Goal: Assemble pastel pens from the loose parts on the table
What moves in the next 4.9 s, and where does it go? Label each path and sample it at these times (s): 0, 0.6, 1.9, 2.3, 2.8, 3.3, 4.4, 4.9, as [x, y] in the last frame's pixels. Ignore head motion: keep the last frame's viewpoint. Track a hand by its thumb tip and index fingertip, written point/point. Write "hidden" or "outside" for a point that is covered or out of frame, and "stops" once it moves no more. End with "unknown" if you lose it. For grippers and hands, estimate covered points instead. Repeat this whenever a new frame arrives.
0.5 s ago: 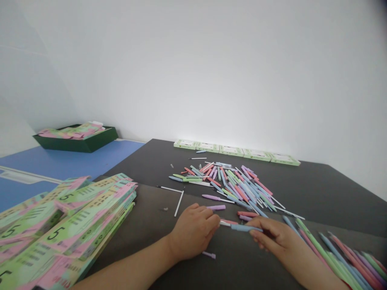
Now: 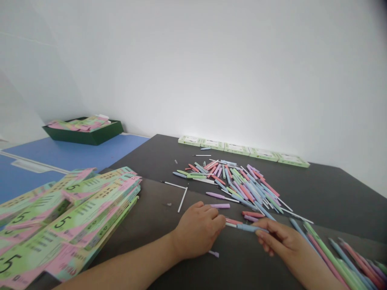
light blue tapered pen front section: [252, 229] [253, 230] [259, 226] [260, 225] [257, 230] [245, 236] [236, 243] [236, 237]
left hand: [222, 226]/[219, 229] [223, 229]/[222, 228] [223, 225]/[221, 226] [221, 225]/[219, 225] [223, 231]/[221, 228] [226, 238]/[231, 230] [226, 244]/[227, 245] [220, 236]/[225, 239]
right hand: [254, 231]/[252, 237] [255, 234]/[254, 240] [261, 227]/[256, 229] [262, 226]/[256, 227] [260, 232]/[254, 231] [251, 242]/[243, 239] [240, 240]/[247, 260] [244, 239]/[248, 251]

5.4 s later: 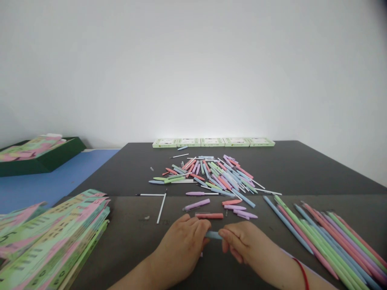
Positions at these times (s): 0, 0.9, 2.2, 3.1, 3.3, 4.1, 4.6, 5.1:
light blue tapered pen front section: [215, 235] [217, 232] [213, 237] [231, 214] [225, 223] hidden hidden hidden
light blue pen rear barrel: hidden hidden hidden [152, 234] [156, 236] [183, 252] [221, 262] [252, 287]
white ink refill: hidden hidden hidden [197, 220] [196, 219] [169, 200] [203, 217] [235, 231]
left hand: [203, 239]/[210, 237] [201, 236]/[205, 238] [204, 240]/[208, 237] [196, 223]/[196, 227] [194, 222]/[195, 231] [174, 194]/[176, 210] [207, 202]/[216, 213] [241, 229]/[249, 219]
right hand: [220, 229]/[225, 254] [223, 235]/[222, 236] [218, 234]/[223, 251] [234, 216]/[237, 223] [231, 225]/[233, 230] [205, 252]/[197, 230] [216, 262]/[206, 246] [236, 248]/[232, 263]

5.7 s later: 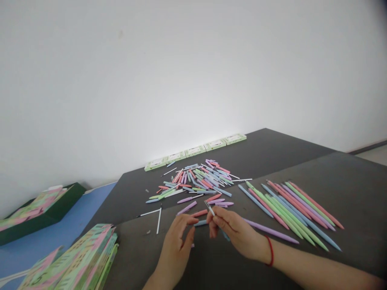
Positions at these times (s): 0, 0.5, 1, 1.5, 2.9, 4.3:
light blue tapered pen front section: [201, 223] [198, 209] [184, 202] [190, 204] [193, 209] [191, 207]
light blue pen rear barrel: [224, 234] [216, 218] hidden hidden [212, 222] [210, 220]
white ink refill: [211, 210] [210, 210] [204, 218] [206, 219] hidden hidden
left hand: [194, 228]/[200, 222] [197, 213]/[200, 214] [185, 200]/[186, 199] [194, 205]/[194, 204] [202, 213]/[202, 212] [198, 211]/[199, 209]
right hand: [213, 216]/[209, 226] [213, 215]/[209, 224] [212, 225]/[206, 229] [210, 225]/[202, 215] [210, 235]/[204, 214] [210, 215]/[210, 228]

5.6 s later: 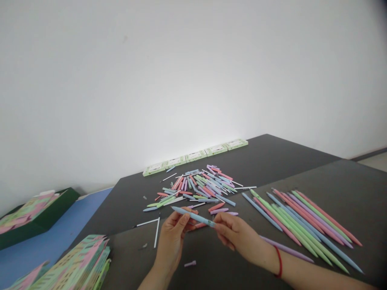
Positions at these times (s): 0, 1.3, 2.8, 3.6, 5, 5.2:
light blue tapered pen front section: [184, 213] [187, 215] [190, 218] [193, 218] [175, 214] [179, 223]
light blue pen rear barrel: [207, 222] [212, 226] [216, 229] [213, 229] [215, 235] [216, 234]
left hand: [192, 214]/[192, 211] [196, 219]/[197, 216] [199, 222]/[202, 219] [202, 221]/[204, 220] [180, 213]/[179, 210] [184, 221]/[183, 223]
right hand: [212, 226]/[215, 233] [215, 222]/[215, 239] [211, 236]/[215, 237] [213, 234]/[207, 234] [213, 235]/[209, 238] [213, 234]/[207, 236]

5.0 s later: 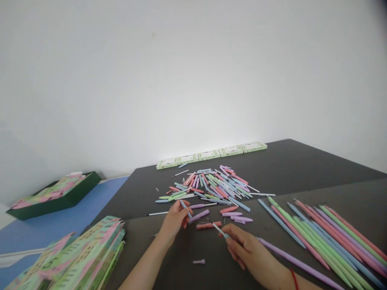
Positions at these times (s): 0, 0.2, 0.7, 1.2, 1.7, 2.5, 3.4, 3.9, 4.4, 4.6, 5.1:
light blue tapered pen front section: [186, 209] [190, 219] [191, 220] [192, 221] stops
light blue pen rear barrel: [227, 237] [227, 237] [228, 234] [228, 234] [224, 239] [236, 250] [230, 240] [239, 249] [238, 251] [240, 252] [232, 234]
white ink refill: [218, 229] [218, 228] [220, 227] [219, 225] [210, 223] [189, 226] [189, 230] stops
white ink refill: [170, 222] [170, 222] [170, 222] [170, 222] [170, 222] [170, 222] [167, 225] [195, 216] [214, 228] [224, 239] [224, 222]
left hand: [191, 209]/[190, 206] [194, 217]/[193, 219] [195, 219]/[199, 213] [200, 218]/[206, 218] [196, 205]/[197, 211] [189, 212]/[186, 217] [168, 213]/[165, 217] [191, 208]/[190, 213] [214, 229]/[210, 234] [228, 246]/[227, 245] [184, 217]/[182, 223]
right hand: [224, 237]/[219, 239] [225, 236]/[218, 236] [226, 233]/[217, 230] [226, 234]/[220, 236] [224, 242]/[214, 238] [236, 256]/[226, 233] [230, 244]/[225, 245] [236, 252]/[233, 252] [233, 254]/[231, 255] [233, 253]/[230, 253] [233, 237]/[230, 244]

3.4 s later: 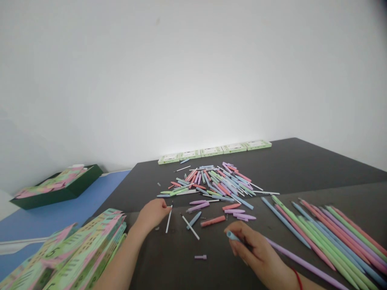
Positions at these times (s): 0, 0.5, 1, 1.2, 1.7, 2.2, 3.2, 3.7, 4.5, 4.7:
light blue tapered pen front section: [193, 220] [193, 220] [193, 220] [193, 220] [193, 220] [195, 213] [198, 201] [198, 211] [200, 202] [202, 204]
light blue pen rear barrel: [233, 237] [242, 246] [241, 248] [243, 249] [236, 231] [230, 236] stops
white ink refill: [169, 219] [201, 212] [222, 226] [230, 237] [231, 219] [226, 229] [225, 223] stops
left hand: [170, 207]/[166, 212] [194, 203]/[193, 208] [219, 226]/[213, 230] [232, 243]/[230, 241] [185, 212]/[184, 218] [221, 219]/[221, 227] [197, 204]/[197, 206] [198, 216]/[201, 215] [210, 207]/[206, 210] [212, 209]/[208, 210]
right hand: [233, 241]/[228, 241] [239, 249]/[236, 249] [236, 251]/[234, 252] [236, 250]/[233, 250] [237, 234]/[233, 241] [230, 239]/[228, 245] [229, 237]/[227, 241] [229, 234]/[227, 239] [230, 239]/[223, 238] [230, 239]/[224, 240]

